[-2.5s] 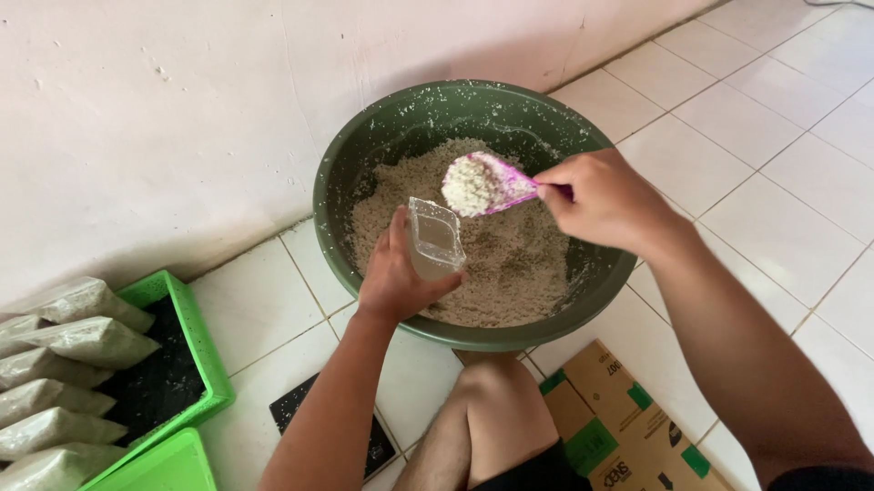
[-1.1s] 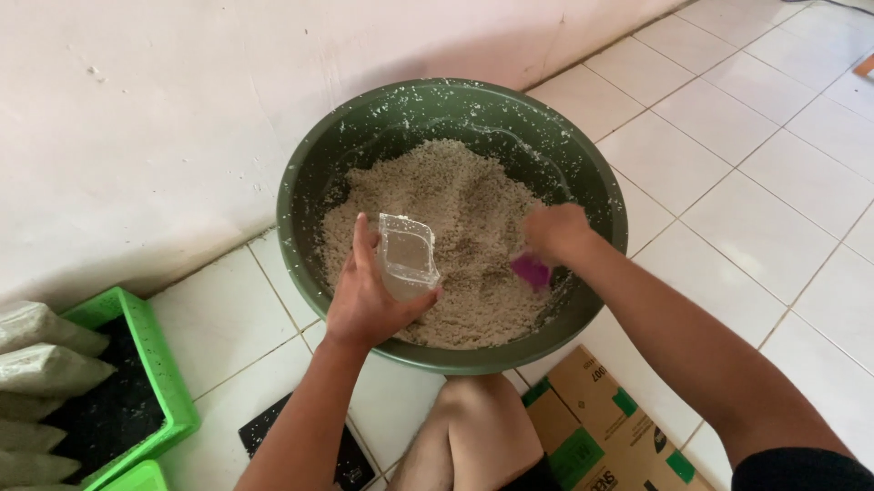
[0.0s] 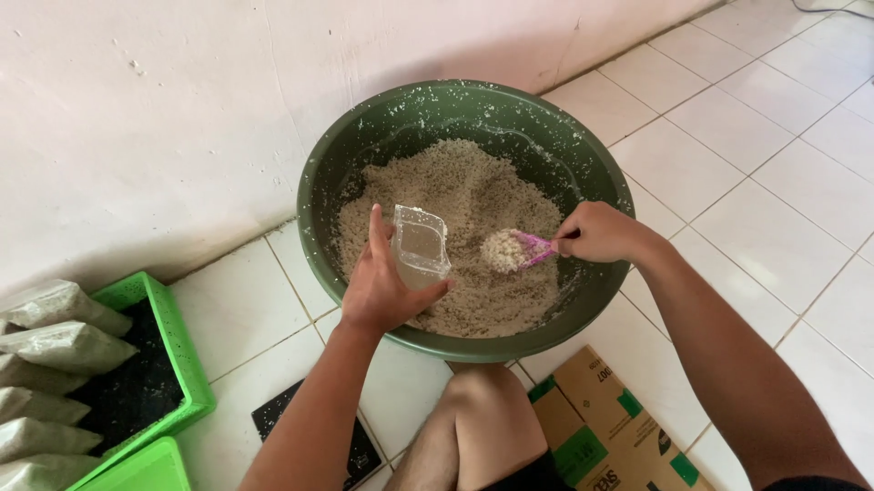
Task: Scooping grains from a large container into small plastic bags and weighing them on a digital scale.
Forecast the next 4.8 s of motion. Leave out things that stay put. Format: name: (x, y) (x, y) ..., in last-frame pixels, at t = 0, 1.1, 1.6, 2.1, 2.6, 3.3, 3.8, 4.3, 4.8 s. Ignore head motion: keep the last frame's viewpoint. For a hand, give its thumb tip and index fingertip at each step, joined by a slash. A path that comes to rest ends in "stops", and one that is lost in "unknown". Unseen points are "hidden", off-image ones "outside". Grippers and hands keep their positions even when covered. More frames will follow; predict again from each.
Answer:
pink plastic scoop: (527, 250) (458, 220) (512, 210) (490, 291) (511, 259) (469, 214) (472, 210) (474, 270) (488, 255)
right hand: (558, 249)/(557, 254) (494, 242)/(503, 253) (558, 214)/(561, 235) (497, 283)/(528, 287) (542, 258)/(541, 262) (515, 226)/(513, 245) (522, 235)/(530, 260) (498, 264)/(514, 267) (511, 255)/(524, 267)

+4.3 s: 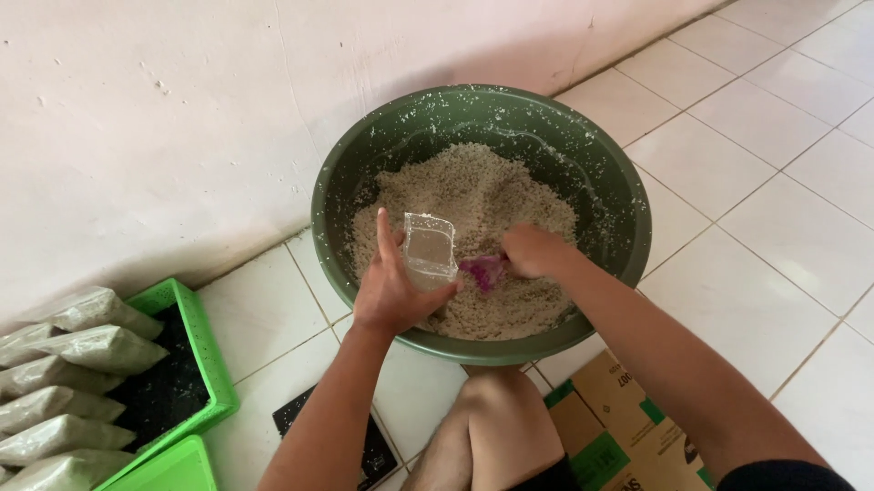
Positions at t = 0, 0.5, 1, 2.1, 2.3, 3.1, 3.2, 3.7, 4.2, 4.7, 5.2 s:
pink plastic scoop: (486, 270) (498, 255) (491, 217) (495, 300) (506, 285) (459, 221) (478, 211) (518, 296) (518, 236) (460, 217) (521, 270)
left hand: (456, 286)/(379, 211) (455, 288)/(378, 212) (456, 287)/(381, 213) (452, 287)/(380, 214) (452, 289)/(377, 214) (456, 288)/(376, 214) (454, 287)/(375, 214) (455, 288)/(375, 212) (455, 289)/(377, 215) (454, 286)/(379, 212) (437, 295)/(401, 222)
right hand: (509, 264)/(526, 267) (522, 254)/(536, 267) (536, 229)/(529, 237) (505, 290)/(541, 288) (525, 275)/(550, 278) (507, 240)/(505, 246) (526, 237)/(528, 243) (539, 285)/(553, 289) (559, 247)/(552, 243) (504, 256)/(507, 254) (543, 275)/(556, 282)

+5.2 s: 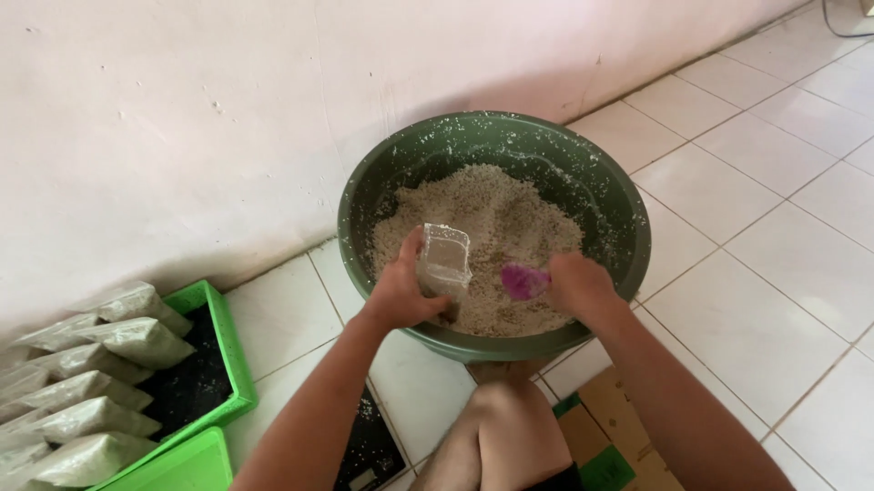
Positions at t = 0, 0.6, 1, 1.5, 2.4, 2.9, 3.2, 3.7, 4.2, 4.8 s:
small clear zip bag of grains: (444, 267) (456, 251) (477, 231) (441, 237) (309, 447) (321, 445) outside outside (338, 472) (328, 438)
left hand: (450, 298)/(419, 230) (414, 239)/(413, 237) (430, 229)/(426, 230) (399, 231)/(390, 226) (285, 460)/(276, 462) (288, 473)/(278, 464) outside/(307, 467) outside/(328, 485) outside (299, 479)/(296, 469)
right hand: (550, 283)/(563, 290) (491, 250)/(484, 247) (511, 220)/(502, 220) (488, 218)/(489, 216) (335, 422)/(332, 427) (353, 435)/(343, 418) (366, 447)/(355, 428) (392, 481)/(378, 462) (368, 458)/(353, 448) (350, 434)/(350, 429)

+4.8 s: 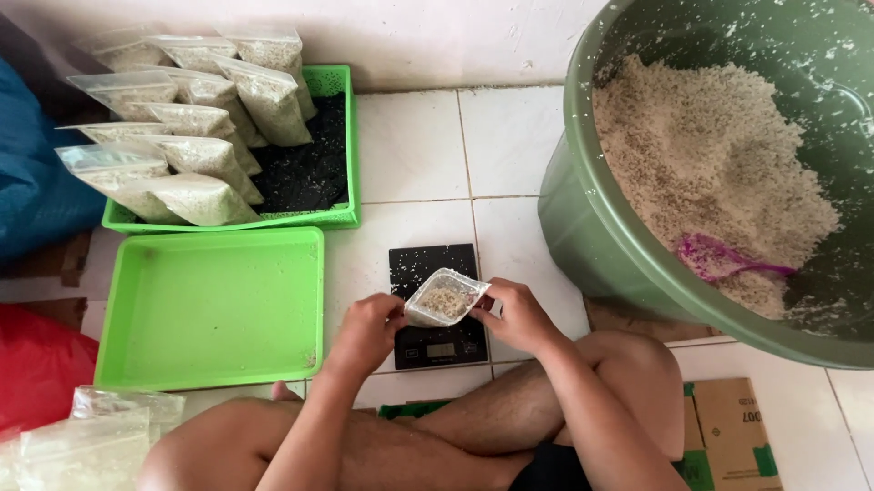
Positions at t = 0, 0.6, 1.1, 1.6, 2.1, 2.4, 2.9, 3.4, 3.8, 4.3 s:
small clear zip bag of grains: (442, 300) (450, 308) (436, 302) (445, 344) (432, 337) (432, 328) (444, 304) stops
left hand: (403, 323)/(404, 313) (393, 319)/(405, 315) (398, 318)/(402, 313) (403, 341)/(408, 328) (393, 370)/(414, 322) (416, 370)/(438, 340) (402, 314)/(408, 301) (403, 310)/(416, 308) (403, 305)/(411, 301) (400, 317)/(400, 313)
right hand: (472, 310)/(475, 305) (469, 310)/(466, 309) (467, 307)/(472, 309) (470, 322)/(465, 311) (473, 336)/(482, 327) (478, 331)/(474, 313) (487, 303)/(480, 295) (474, 305)/(469, 302) (481, 304)/(476, 296) (477, 313)/(478, 299)

